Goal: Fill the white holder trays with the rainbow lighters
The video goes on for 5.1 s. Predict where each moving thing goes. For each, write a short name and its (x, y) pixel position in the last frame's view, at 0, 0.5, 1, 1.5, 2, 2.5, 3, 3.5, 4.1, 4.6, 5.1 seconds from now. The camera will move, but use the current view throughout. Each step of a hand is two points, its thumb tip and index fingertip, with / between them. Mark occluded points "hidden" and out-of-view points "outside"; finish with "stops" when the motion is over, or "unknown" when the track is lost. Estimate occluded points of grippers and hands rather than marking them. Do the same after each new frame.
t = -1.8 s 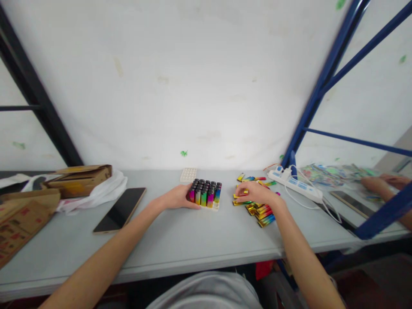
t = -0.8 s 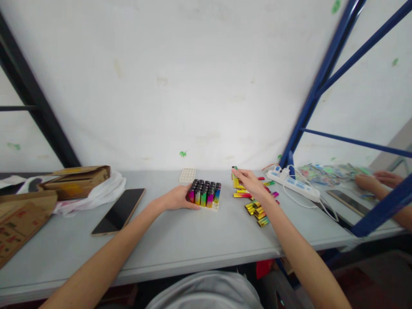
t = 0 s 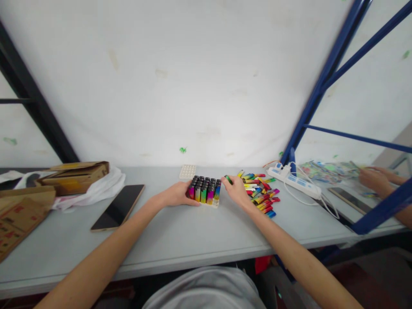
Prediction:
green rainbow lighter: (229, 179) (229, 181) (228, 179) (217, 194) stops
silver and gold lighter: hidden hidden hidden hidden hidden (242, 183) (235, 176) (232, 165) (227, 171) (229, 176) (229, 177)
right hand: (222, 177)/(229, 187) (222, 179)/(228, 189) (222, 179)/(221, 183) (215, 193)/(215, 190) (231, 177)/(230, 178) (242, 187)/(240, 187) (236, 167)/(235, 167) (234, 172)/(231, 165) (223, 168)/(224, 169) (223, 173)/(229, 184) (223, 174)/(229, 185)

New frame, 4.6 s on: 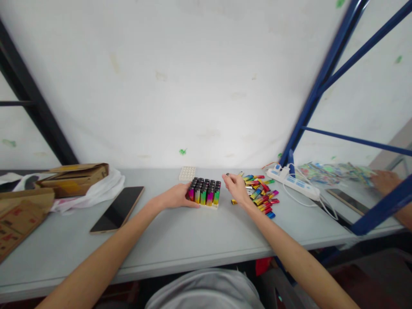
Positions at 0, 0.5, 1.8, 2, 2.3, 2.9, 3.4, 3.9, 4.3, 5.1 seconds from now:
white holder tray filled with lighters: (203, 197) (204, 198) (203, 198) (204, 198) (204, 198) (212, 182) (215, 177) stops
white holder tray: (187, 173) (187, 173) (187, 173) (187, 173) (187, 173) (187, 173) (189, 172) (193, 193) (213, 194) (210, 193)
silver and gold lighter: (229, 178) (229, 179) (215, 198) (215, 198) (228, 176) (228, 176) (228, 176) (228, 176) (228, 176) hidden
blue rainbow lighter: hidden hidden hidden hidden hidden hidden (244, 178) (244, 178) (245, 179) (225, 177)
left hand: (199, 207)/(198, 190) (199, 207)/(198, 190) (199, 207)/(199, 190) (199, 207)/(199, 189) (198, 207)/(200, 189) (209, 190)/(205, 182) (204, 184)/(197, 170) (188, 209)/(187, 203) (214, 206)/(210, 202) (199, 203)/(200, 192)
right hand: (222, 175)/(229, 186) (223, 176)/(228, 187) (214, 195)/(213, 191) (213, 196)/(214, 192) (222, 182)/(221, 185) (254, 173)/(252, 177) (242, 177)/(238, 174) (247, 182)/(242, 179) (246, 183)/(245, 181) (226, 168)/(222, 172)

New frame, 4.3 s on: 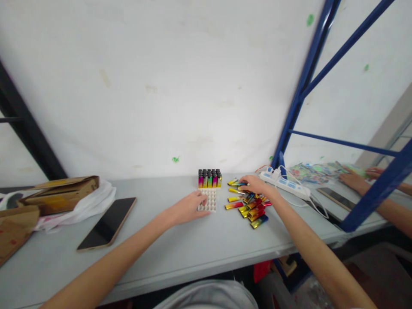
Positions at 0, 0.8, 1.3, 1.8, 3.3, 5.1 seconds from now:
blue rainbow lighter: (239, 183) (217, 182) (217, 187) (219, 185) (194, 191) (194, 191)
left hand: (209, 213)/(205, 208) (194, 211)/(194, 199) (195, 212)/(193, 195) (197, 211)/(195, 193) (199, 218)/(193, 209) (197, 214)/(192, 206)
right hand: (241, 187)/(239, 186) (218, 174)/(216, 177) (208, 185)/(216, 195) (212, 184)/(216, 194) (215, 186)/(214, 188) (215, 176)/(218, 191)

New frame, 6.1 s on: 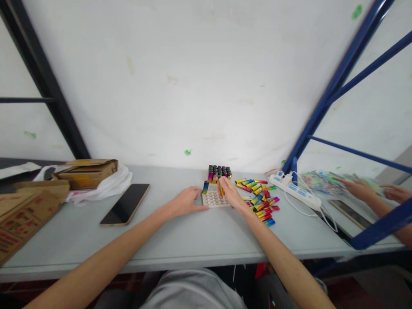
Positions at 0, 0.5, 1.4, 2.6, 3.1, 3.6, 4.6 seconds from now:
gold lighter: (221, 188) (209, 190) (205, 190) (205, 190) (205, 190) (205, 190) hidden
red rainbow lighter: hidden hidden hidden (229, 174) (225, 181) (221, 188) (208, 193)
right hand: (220, 178)/(217, 185) (210, 186)/(210, 187) (233, 181)/(232, 183) (229, 175)/(224, 179) unknown

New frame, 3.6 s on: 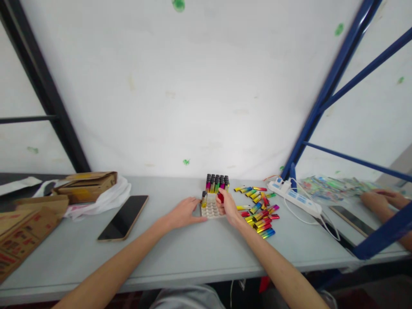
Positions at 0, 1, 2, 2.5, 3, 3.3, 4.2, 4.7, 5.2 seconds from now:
red rainbow lighter: (220, 197) (207, 203) (205, 203) (205, 203) (205, 203) (205, 203) (205, 203) (205, 203) hidden
gold lighter: hidden hidden (239, 189) (237, 178) (228, 185) (218, 191) (222, 195) (211, 207) (206, 207)
right hand: (219, 188)/(221, 202) (206, 202)/(208, 204) (240, 190)/(236, 188) (238, 180)/(236, 179) (228, 179)/(224, 185) (213, 185)/(220, 197) (212, 193)/(218, 200) (209, 200)/(214, 206) (208, 204)/(210, 207)

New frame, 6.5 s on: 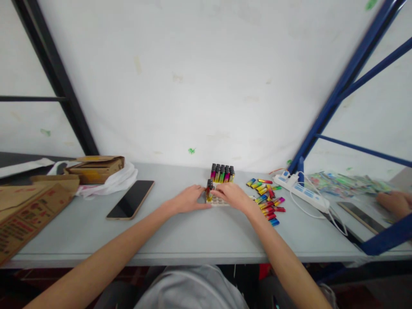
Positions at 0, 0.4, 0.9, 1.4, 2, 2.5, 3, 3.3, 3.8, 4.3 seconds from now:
silver and gold lighter: hidden (246, 198) (237, 177) (221, 175) (223, 181) (221, 179) (213, 196) (211, 197) stops
right hand: (213, 192)/(217, 194) (253, 197)/(250, 195) (239, 174)/(237, 172) (221, 168)/(221, 175) (218, 176)/(224, 187) (217, 178)/(220, 184) (211, 189)/(219, 196) (210, 194)/(218, 201) (242, 176)/(242, 179) (243, 186)/(242, 185)

